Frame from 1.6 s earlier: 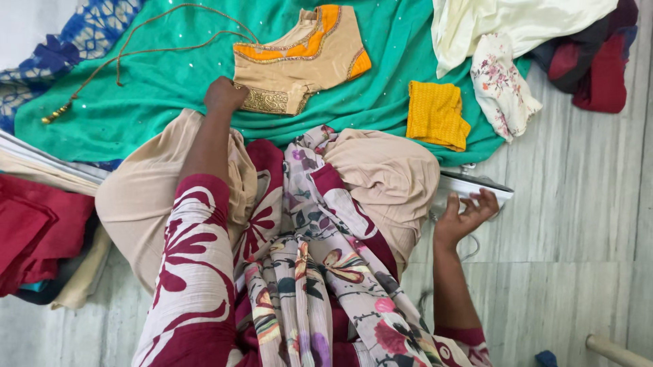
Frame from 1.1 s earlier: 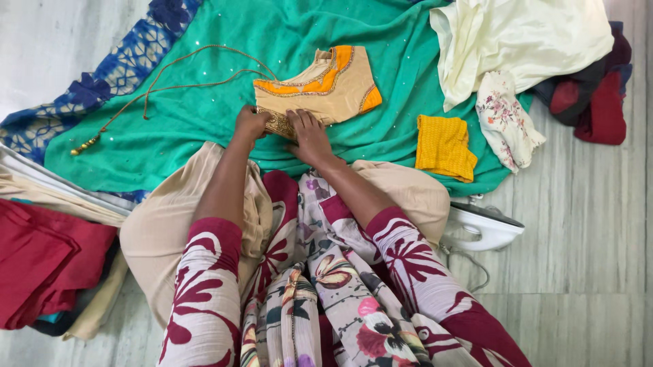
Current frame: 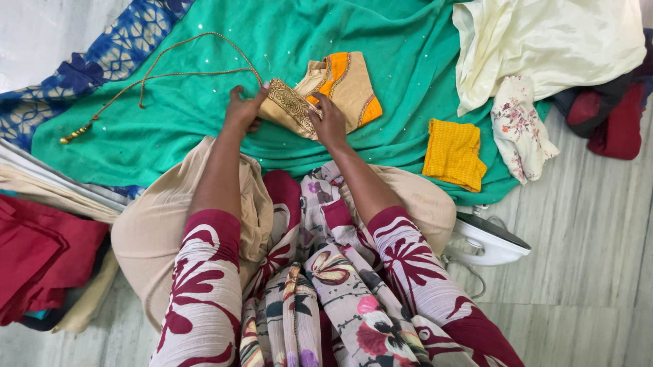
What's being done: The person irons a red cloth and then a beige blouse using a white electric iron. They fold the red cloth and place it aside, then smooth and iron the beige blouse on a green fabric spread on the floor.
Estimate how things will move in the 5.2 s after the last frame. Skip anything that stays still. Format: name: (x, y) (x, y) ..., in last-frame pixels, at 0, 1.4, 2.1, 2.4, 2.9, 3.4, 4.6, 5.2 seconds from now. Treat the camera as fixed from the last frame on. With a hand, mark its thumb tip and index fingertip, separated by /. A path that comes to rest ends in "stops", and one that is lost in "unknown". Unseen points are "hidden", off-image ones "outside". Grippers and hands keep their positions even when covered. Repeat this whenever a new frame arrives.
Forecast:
white electric iron: (487, 243) (487, 243) (487, 243) (478, 217) (432, 145) (283, 113) (270, 117) (275, 109)
left hand: (267, 90)/(240, 89) (268, 102)/(241, 95) (260, 118)/(252, 103) (258, 121)/(250, 107) (246, 119)/(240, 99) (252, 113)/(242, 108) (244, 115)/(229, 98) (243, 115)/(231, 96)
right hand: (308, 112)/(315, 94) (318, 107)/(337, 79) (454, 252)/(490, 257) (453, 235)/(459, 233) (450, 166)/(455, 148) (316, 116)/(311, 89) (300, 132)/(286, 98) (303, 122)/(291, 90)

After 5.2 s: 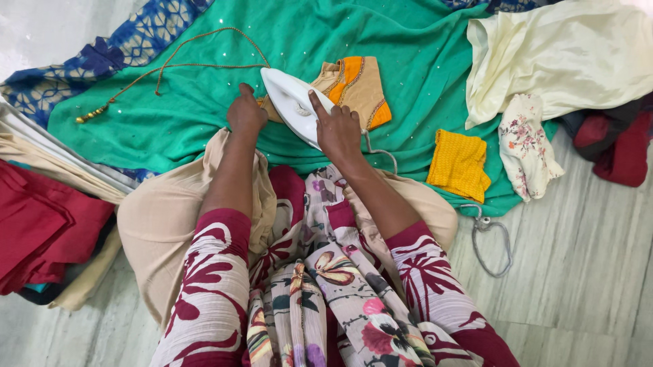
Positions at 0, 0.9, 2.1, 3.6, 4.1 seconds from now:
beige blouse with orange trim: (342, 90) (342, 90) (325, 103) (352, 111) (343, 103)
white electric iron: (300, 108) (326, 116) (415, 114) (433, 117) (443, 112)
left hand: (258, 111)/(247, 91) (257, 111)/(249, 89) (266, 110)/(243, 89) (344, 95)/(333, 80) (348, 133)/(353, 105)
right hand: (319, 124)/(312, 91) (343, 132)/(346, 97) (419, 140)/(444, 117) (420, 140)/(443, 124) (425, 138)/(449, 123)

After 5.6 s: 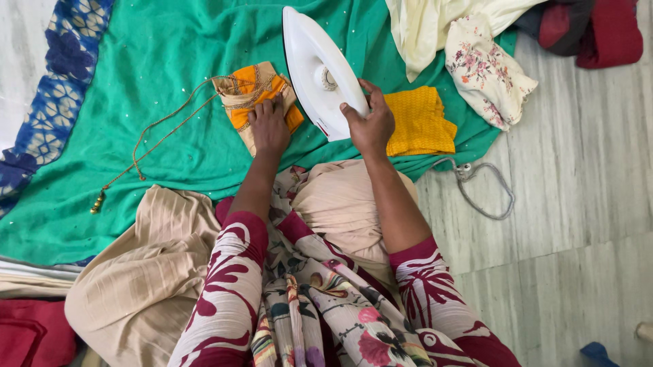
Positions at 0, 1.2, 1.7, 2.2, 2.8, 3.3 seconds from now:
beige blouse with orange trim: (256, 99) (259, 105) (259, 119) (259, 113) (250, 112) (250, 112)
white electric iron: (322, 76) (316, 77) (314, 85) (317, 87) (280, 97) (291, 89)
left hand: (282, 116)/(278, 93) (172, 129)/(166, 126) (191, 85)/(166, 52) (269, 137)/(263, 124) (271, 153)/(270, 135) (278, 152)/(272, 142)
right hand: (343, 106)/(361, 80) (336, 105)/(352, 79) (331, 106)/(346, 82) (331, 109)/(347, 85) (302, 110)/(303, 79) (312, 108)/(315, 78)

